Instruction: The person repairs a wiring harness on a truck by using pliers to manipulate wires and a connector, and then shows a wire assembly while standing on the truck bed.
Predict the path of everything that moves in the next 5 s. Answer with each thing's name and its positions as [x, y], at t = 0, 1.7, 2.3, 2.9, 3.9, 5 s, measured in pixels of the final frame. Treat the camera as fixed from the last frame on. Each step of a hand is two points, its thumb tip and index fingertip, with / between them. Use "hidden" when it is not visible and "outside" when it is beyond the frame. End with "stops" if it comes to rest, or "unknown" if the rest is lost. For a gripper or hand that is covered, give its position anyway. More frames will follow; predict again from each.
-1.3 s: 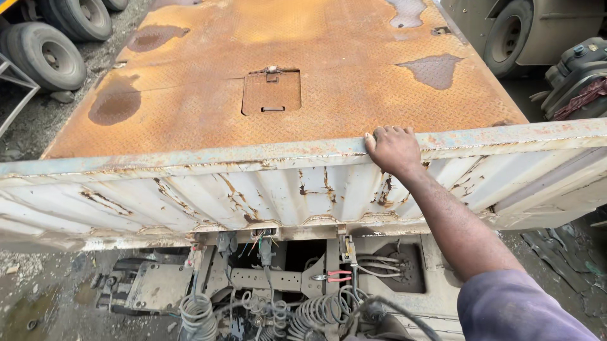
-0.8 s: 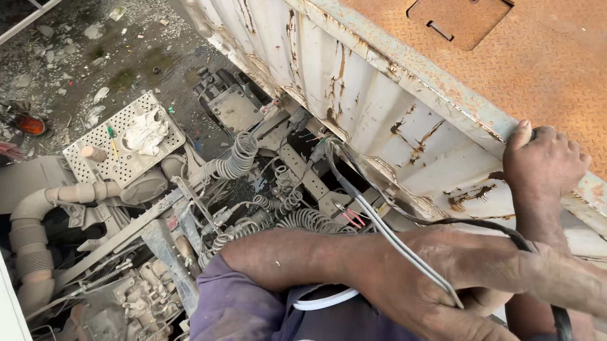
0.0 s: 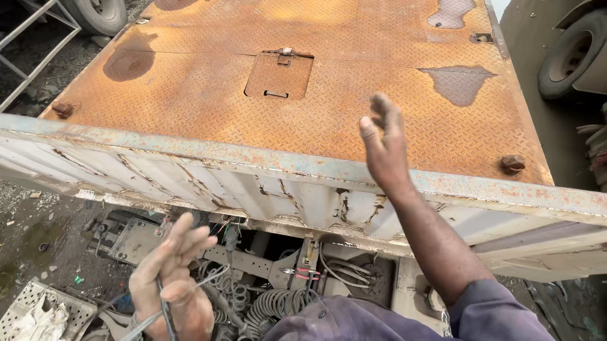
wire test lamp with probe: [166, 308] [275, 47] [275, 51] [278, 49] [275, 48] [285, 54]
left hand: [170, 286]/[169, 241] [300, 1]/outside [292, 9]/outside [290, 4]/outside [293, 6]/outside [308, 11]/outside
right hand: [364, 120]/[378, 97] [390, 30]/[387, 16] [377, 33]/[403, 6] [359, 24]/outside [341, 39]/[369, 8] [340, 38]/[365, 10]

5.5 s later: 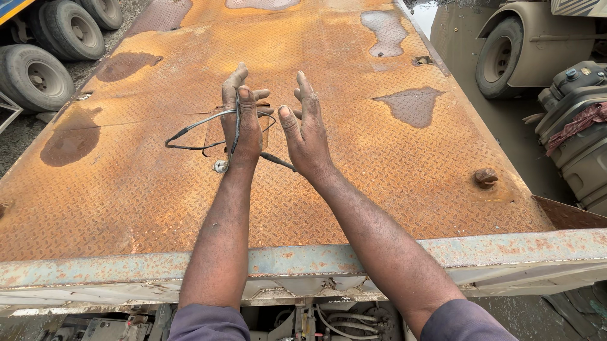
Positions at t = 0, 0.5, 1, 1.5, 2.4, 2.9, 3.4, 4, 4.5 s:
left hand: [244, 90]/[242, 66] [246, 91]/[245, 68] [249, 89]/[246, 68] [260, 83]/[255, 60] [262, 86]/[256, 60] [259, 83]/[251, 59] [253, 85]/[250, 63] [251, 89]/[245, 67] [252, 91]/[247, 67]
right hand: [281, 109]/[302, 76] [280, 112]/[301, 78] [280, 113]/[299, 80] [285, 106]/[298, 79] [291, 105]/[304, 79] [274, 124]/[287, 89] [249, 169]/[242, 139] [306, 98]/[321, 69] [305, 105]/[326, 72]

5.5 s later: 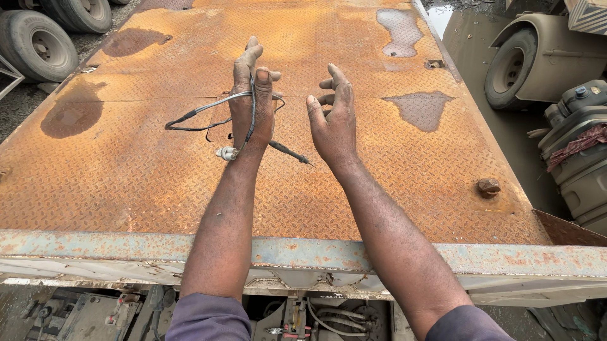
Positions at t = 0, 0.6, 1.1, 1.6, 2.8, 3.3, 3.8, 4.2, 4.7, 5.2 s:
wire test lamp with probe: [233, 116] [245, 120] [239, 114] [235, 112] [234, 110] [232, 110] [234, 110] [238, 112] stops
left hand: [265, 75]/[259, 46] [287, 80]/[274, 55] [288, 74]/[274, 49] [280, 75]/[268, 52] [272, 73]/[264, 47] [275, 73]/[263, 46] [273, 72]/[261, 46] [280, 72]/[267, 45] [280, 74]/[268, 51] [285, 75]/[274, 49]
right hand: [311, 101]/[333, 67] [314, 98]/[336, 66] [453, 31]/[410, 3] outside unknown

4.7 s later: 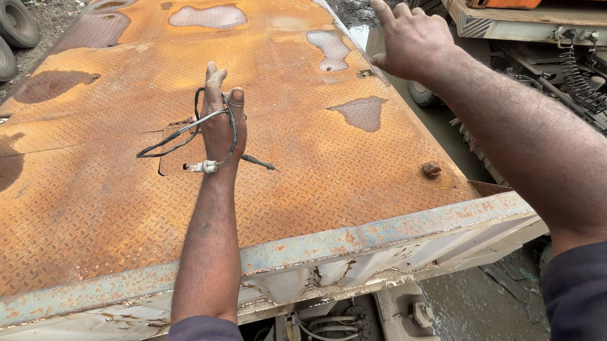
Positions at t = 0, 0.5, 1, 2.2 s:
wire test lamp with probe: [202, 131] [205, 131] [215, 137] [289, 148]
left hand: [239, 91]/[222, 72] [245, 91]/[228, 70] [239, 94]/[244, 94] outside
right hand: [376, 64]/outside [358, 95]/[361, 43] [284, 146]/[298, 106] [283, 133]/[288, 145]

